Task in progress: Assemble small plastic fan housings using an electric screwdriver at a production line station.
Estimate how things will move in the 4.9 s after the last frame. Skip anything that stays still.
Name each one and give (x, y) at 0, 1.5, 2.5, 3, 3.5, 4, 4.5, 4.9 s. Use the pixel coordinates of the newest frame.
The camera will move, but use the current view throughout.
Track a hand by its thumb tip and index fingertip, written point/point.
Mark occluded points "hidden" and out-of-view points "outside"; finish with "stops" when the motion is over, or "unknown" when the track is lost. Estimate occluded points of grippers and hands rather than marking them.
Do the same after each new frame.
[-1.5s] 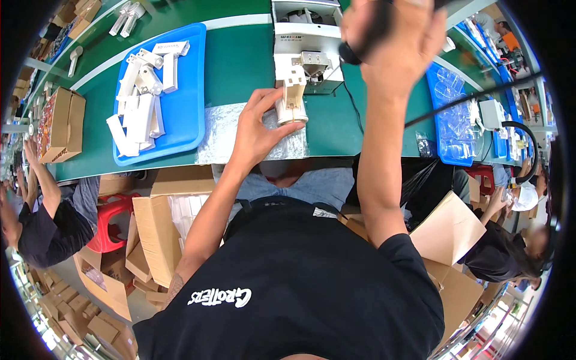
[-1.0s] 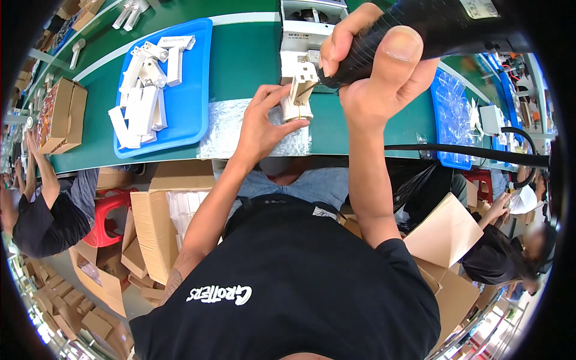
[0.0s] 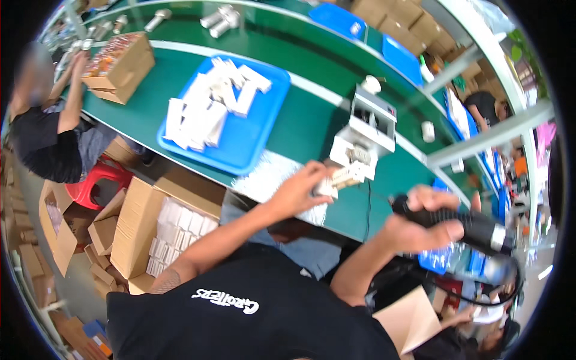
black electric screwdriver: (455, 225) (440, 151) stops
white fan housing with handle: (337, 181) (247, 33) stops
white round fan head: (371, 85) (361, 82) (276, 189) (322, 186) (323, 189) (315, 185) (315, 186) (327, 192)
white rectangular fan handle: (246, 97) (246, 97) (255, 100) (368, 183) (356, 179) (330, 182) (327, 181) (326, 179)
left hand: (329, 202)/(334, 171) (367, 83)/(358, 84) (269, 201)/(278, 186) (323, 183)/(328, 177) (321, 183)/(325, 175) (317, 202)/(321, 169) (314, 200)/(318, 174) (316, 201)/(321, 175)
right hand: (464, 231)/(473, 187) (382, 203)/(373, 198) (264, 105)/(258, 94) (363, 185)/(379, 172) (353, 180)/(367, 169) (328, 191)/(332, 168) (325, 190)/(329, 167) (437, 163)/(447, 158)

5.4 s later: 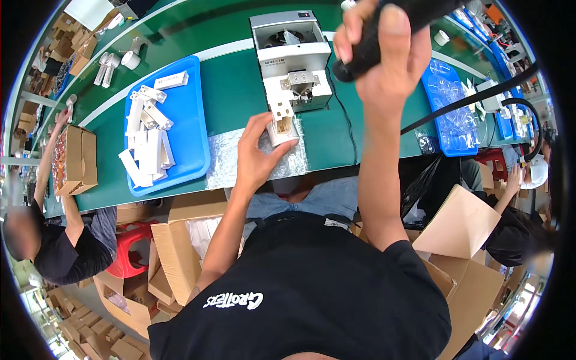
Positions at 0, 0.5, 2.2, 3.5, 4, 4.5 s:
black electric screwdriver: (387, 31) (324, 38) (358, 40) (332, 27) (361, 49) (333, 48)
right hand: (403, 21)/outside outside (389, 10)/outside outside (344, 15)/outside (292, 60)/(313, 5)

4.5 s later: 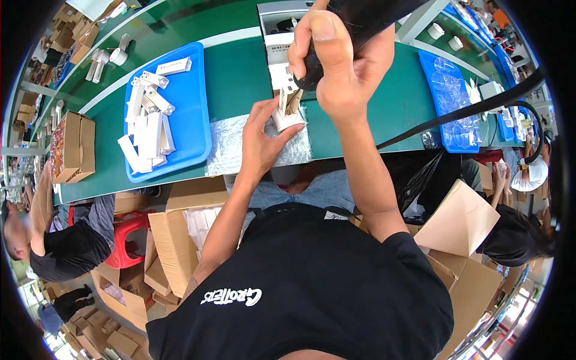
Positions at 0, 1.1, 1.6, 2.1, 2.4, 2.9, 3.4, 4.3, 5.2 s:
black electric screwdriver: (351, 31) (385, 9) stops
white round fan head: (288, 120) (276, 133) (280, 134) (210, 77) (181, 31) (153, 36) stops
white rectangular fan handle: (289, 97) (288, 103) (268, 102) (211, 35) (180, 10) (156, 17) stops
white rectangular fan handle: (174, 67) (174, 67) (174, 67) (174, 67) (174, 67) (174, 67) (174, 67) (174, 67) (224, 84)
left hand: (299, 128)/(282, 99) (295, 138)/(281, 108) (291, 138)/(282, 109) (224, 63)/(214, 52) (177, 28)/(167, 37) (194, 54)/(185, 31) (295, 138)/(297, 126) (284, 133)/(286, 122) (213, 108)/(232, 85)
right hand: (313, 36)/outside (306, 125)/(314, 114) (302, 138)/(304, 146) (291, 143)/(292, 145) (284, 143)/(289, 148) (294, 136)/(300, 150) (289, 142)/(287, 140) (284, 144)/(281, 140) (294, 109)/(268, 114)

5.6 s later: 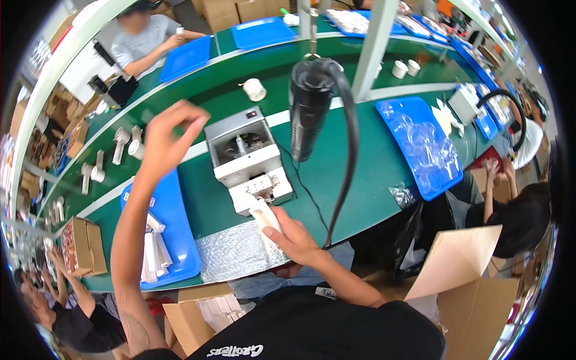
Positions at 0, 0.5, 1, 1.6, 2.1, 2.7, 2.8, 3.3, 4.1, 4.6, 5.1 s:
black electric screwdriver: (309, 108) (309, 108) (309, 108) (309, 108) (309, 108) (309, 108) (309, 108) (309, 108) (309, 108) (337, 143) (247, 171)
white rectangular fan handle: (267, 223) (243, 234) (276, 253) (269, 224) (256, 237) (253, 231) (252, 233) (252, 248) (256, 238) (238, 238) (253, 214)
white round fan head: (255, 89) (225, 94) (176, 193) (246, 236) (247, 239) (245, 240) (248, 241) (249, 239) (249, 239) (249, 241) (261, 226)
left hand: (204, 127)/(204, 122) (234, 106)/(234, 89) (172, 201)/(186, 169) (245, 239)/(242, 226) (248, 237)/(245, 227) (255, 248)/(245, 230) (255, 255)/(243, 228) (263, 256)/(243, 222) (263, 252)/(248, 229) (262, 251)/(243, 230) (273, 236)/(251, 215)
right hand: (265, 228)/(262, 218) (250, 241)/(250, 227) (283, 264)/(274, 253) (272, 226)/(270, 211) (262, 242)/(268, 209) (259, 237)/(264, 205) (259, 238)/(258, 206) (268, 248)/(245, 230) (280, 232)/(286, 196) (324, 151)/(311, 122) (222, 141)/(226, 122)

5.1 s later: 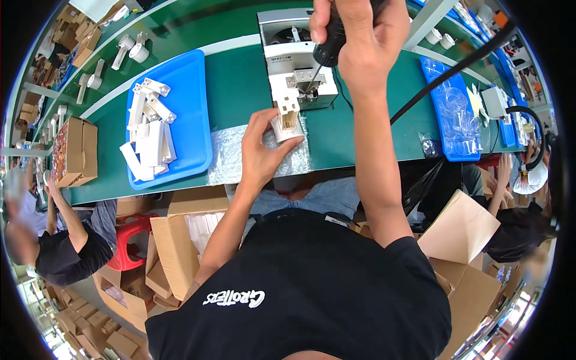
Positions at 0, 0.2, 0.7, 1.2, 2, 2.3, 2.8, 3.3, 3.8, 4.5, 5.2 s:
black electric screwdriver: (342, 22) (350, 29) (360, 40) (343, 37) (384, 43) (364, 35) (370, 36) (354, 21) (406, 39) (365, 29) (426, 62)
right hand: outside outside (349, 12)/outside (324, 31)/(304, 20) (459, 90)/outside (326, 7)/outside (307, 32)/(306, 28) outside (384, 43)/(353, 44) (306, 30)/(313, 4) (408, 85)/(436, 75)

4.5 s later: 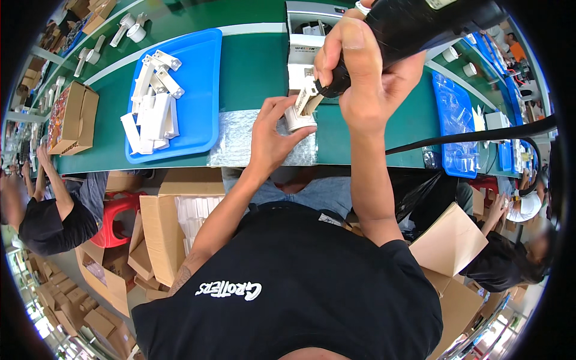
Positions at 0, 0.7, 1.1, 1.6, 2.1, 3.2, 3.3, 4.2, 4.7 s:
black electric screwdriver: (396, 34) (444, 76) (395, 2) stops
white rectangular fan handle: (308, 97) (316, 88) (331, 80) (310, 85) (305, 92) (152, 16) (151, 16) (158, 1) hidden
white round fan head: (300, 119) (297, 119) (301, 112) (279, 113) (268, 118) (143, 29) (142, 29) (146, 19) hidden
white round fan head: (352, 7) (352, 7) (352, 7) (352, 7) (352, 7) (352, 7) (352, 7) (340, 15) outside
left hand: (312, 130)/(295, 98) (307, 131)/(291, 98) (309, 127)/(297, 95) (297, 127)/(289, 95) (292, 133)/(286, 99) (152, 24)/(148, 31) (154, 23)/(150, 30) (341, 20)/(337, 14) outside
right hand: (352, 22)/(357, 1) (425, 94)/(452, 89) (302, 127)/(308, 107) (297, 119)/(296, 103) (294, 114)/(295, 110) (285, 138)/(287, 136) (286, 138)/(288, 137) (278, 139)/(281, 136) (239, 109)/(242, 107)

